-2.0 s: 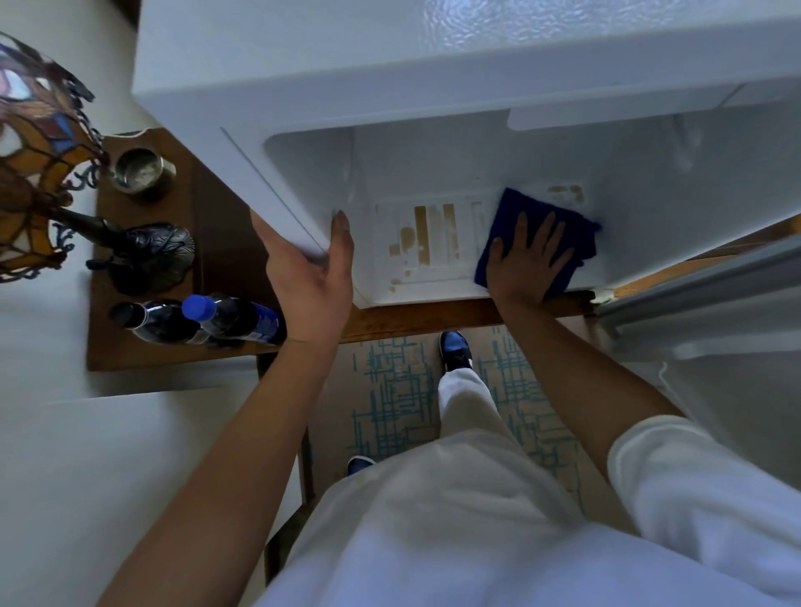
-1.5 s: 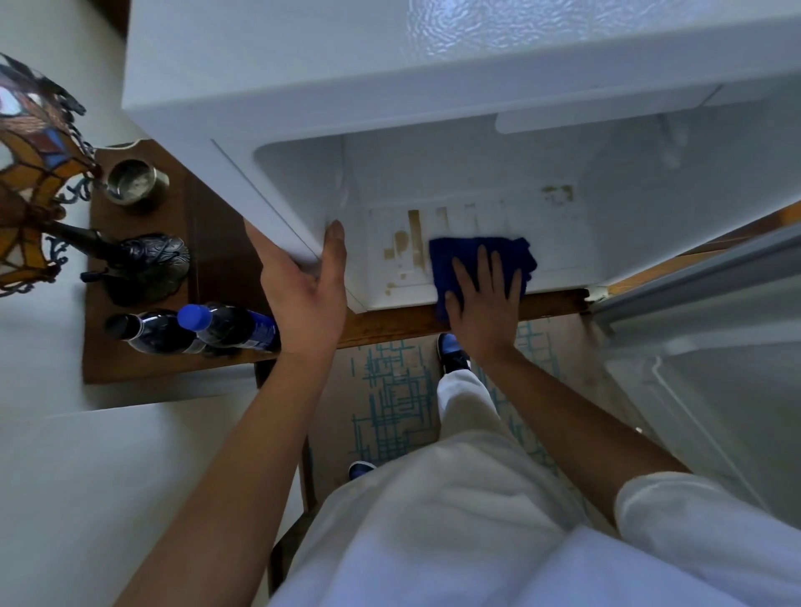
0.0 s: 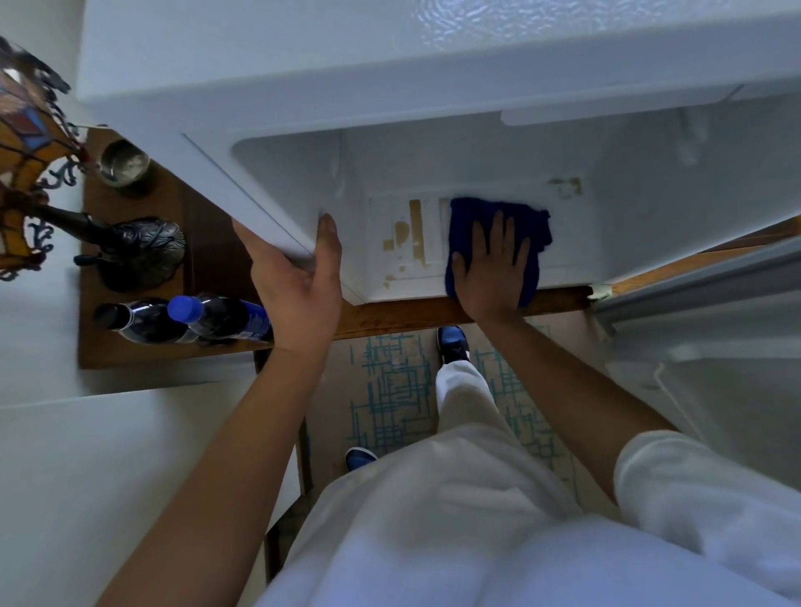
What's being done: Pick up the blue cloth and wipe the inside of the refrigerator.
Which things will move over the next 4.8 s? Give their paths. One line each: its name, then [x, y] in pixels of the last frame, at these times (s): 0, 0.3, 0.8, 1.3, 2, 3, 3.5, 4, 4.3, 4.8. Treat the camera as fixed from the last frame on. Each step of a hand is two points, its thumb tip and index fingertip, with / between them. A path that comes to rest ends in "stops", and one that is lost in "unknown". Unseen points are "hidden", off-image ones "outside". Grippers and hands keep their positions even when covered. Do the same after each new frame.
blue cloth: [497, 238] [553, 252] [522, 227] [550, 215] [516, 251] [460, 219] [477, 264] [442, 240] [458, 264] [438, 255]
right hand: [461, 255]/[483, 229] [511, 264]/[548, 243] [485, 244]/[506, 218] [519, 217]/[550, 187] [487, 268]/[504, 239] [430, 228]/[442, 200] [453, 287]/[457, 257] [417, 258]/[423, 228] [437, 287]/[441, 257] [419, 272]/[418, 245]

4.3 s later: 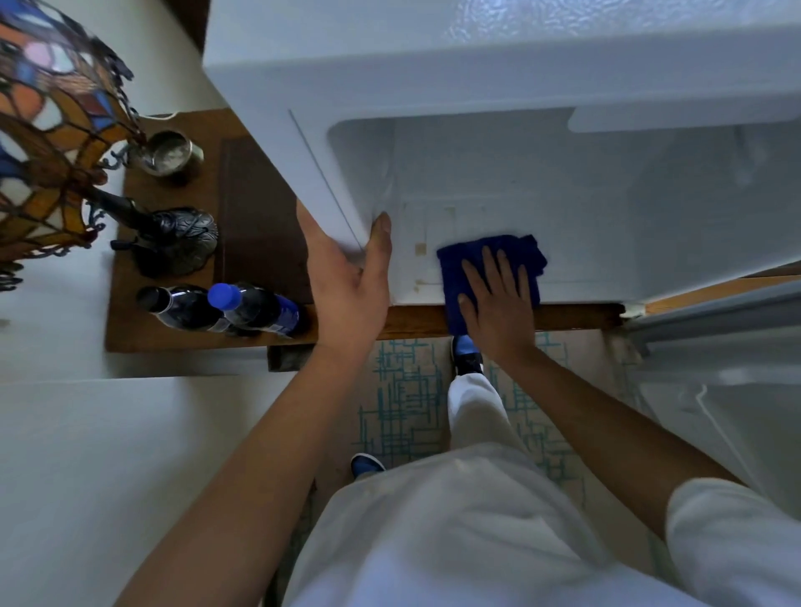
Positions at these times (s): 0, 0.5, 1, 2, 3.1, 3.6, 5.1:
blue cloth: [491, 273] [471, 263] [452, 231] [457, 255] [473, 258] [501, 222] [497, 203]
right hand: [467, 295]/[472, 265] [450, 278]/[451, 252] [422, 243]/[427, 214] [430, 271]/[447, 248] [437, 283]/[441, 255] [507, 213]/[505, 212] [481, 220]/[494, 202]

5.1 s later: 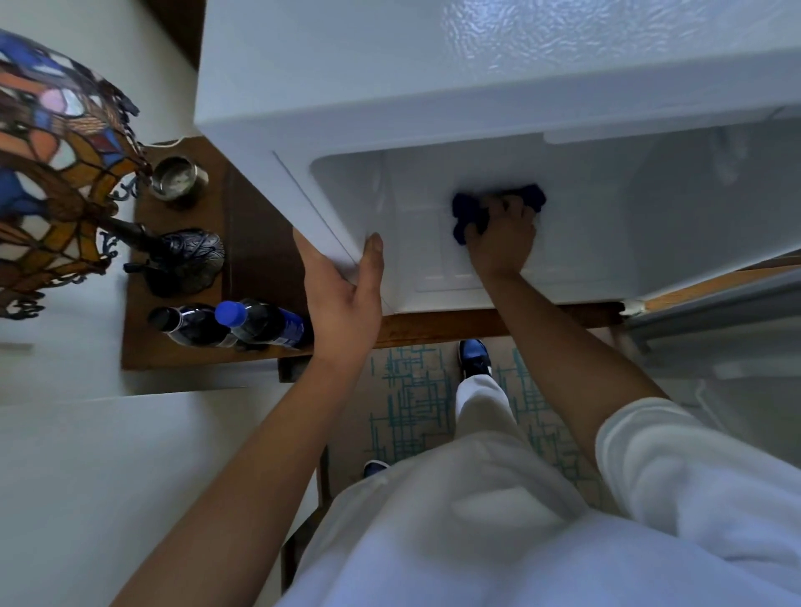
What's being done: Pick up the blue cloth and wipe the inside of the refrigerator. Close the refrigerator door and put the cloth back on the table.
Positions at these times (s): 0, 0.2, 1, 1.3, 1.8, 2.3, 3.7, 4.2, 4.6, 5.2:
blue cloth: [491, 209] [430, 218] [425, 250] [418, 258] [395, 343] [406, 408] [710, 493] outside outside outside
white refrigerator door: [732, 363] [732, 363] [732, 363] [732, 363] [732, 363] [732, 363] [732, 363] [732, 363] [732, 363] outside
left hand: [372, 237]/[321, 200] [371, 239]/[324, 203] [373, 242]/[325, 206] [371, 290]/[348, 251] [361, 343]/[352, 307] [378, 358]/[404, 346] [658, 474]/[660, 440] outside unknown
right hand: [476, 226]/[488, 208] [435, 232]/[435, 209] [412, 252]/[421, 260] [410, 265]/[420, 259] [388, 337]/[398, 323] [400, 429]/[397, 365] [798, 461]/[780, 426] outside unknown

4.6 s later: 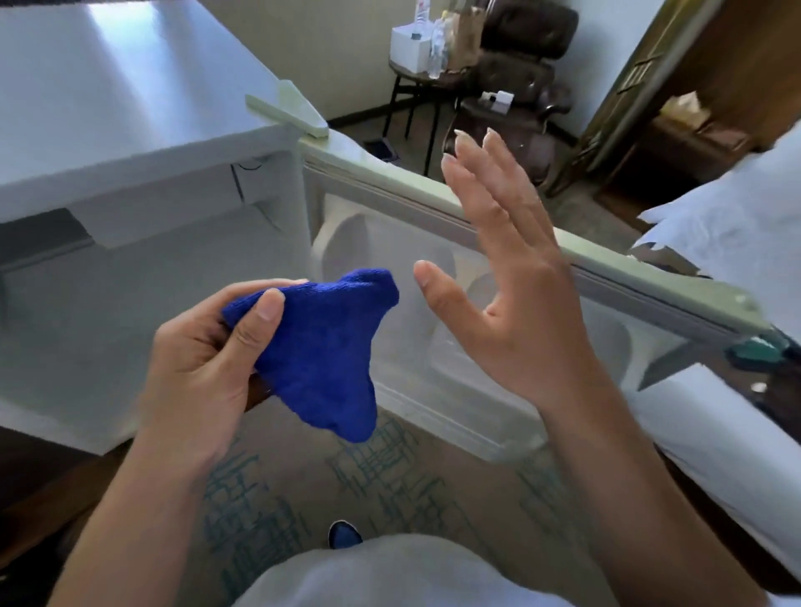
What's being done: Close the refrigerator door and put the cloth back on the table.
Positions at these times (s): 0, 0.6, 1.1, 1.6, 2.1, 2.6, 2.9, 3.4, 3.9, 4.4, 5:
blue cloth: [323, 344] [384, 390] [125, 606] outside outside outside outside outside outside hidden outside
white refrigerator door: [488, 319] [469, 314] [435, 364] [329, 421] [162, 438] [147, 338] [161, 294] [165, 278] [175, 277] [169, 307] [169, 307]
left hand: [273, 305]/[308, 296] [345, 330]/[367, 325] [42, 541]/[122, 504] outside outside outside outside outside unknown
right hand: [425, 257]/[461, 165] [528, 315]/[602, 238] [466, 391]/[567, 302] [257, 545]/[348, 391] outside/[42, 383] outside outside outside outside outside outside

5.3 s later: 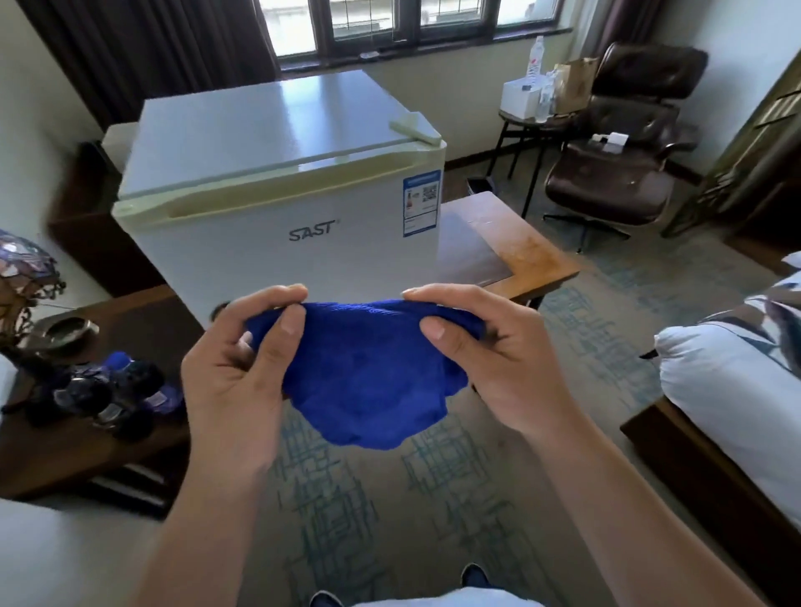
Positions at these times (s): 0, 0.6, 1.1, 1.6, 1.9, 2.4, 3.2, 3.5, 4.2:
blue cloth: [367, 368] [631, 325] [592, 256] [588, 225] [598, 213] [590, 201] [568, 213] [558, 236] [529, 240]
left hand: [293, 308]/[301, 293] [569, 305]/[580, 265] [542, 225]/[565, 200] [551, 209]/[566, 189] [563, 205]/[572, 189] [559, 197]/[567, 185] [543, 215]/[550, 205] [533, 235]/[537, 231] [500, 234]/[507, 228]
right hand: [427, 319]/[410, 289] [676, 282]/[676, 260] [636, 237]/[629, 222] [620, 212]/[613, 200] [623, 198]/[620, 186] [612, 187]/[606, 182] [582, 207]/[578, 204] [569, 228]/[565, 227] [535, 223]/[531, 225]

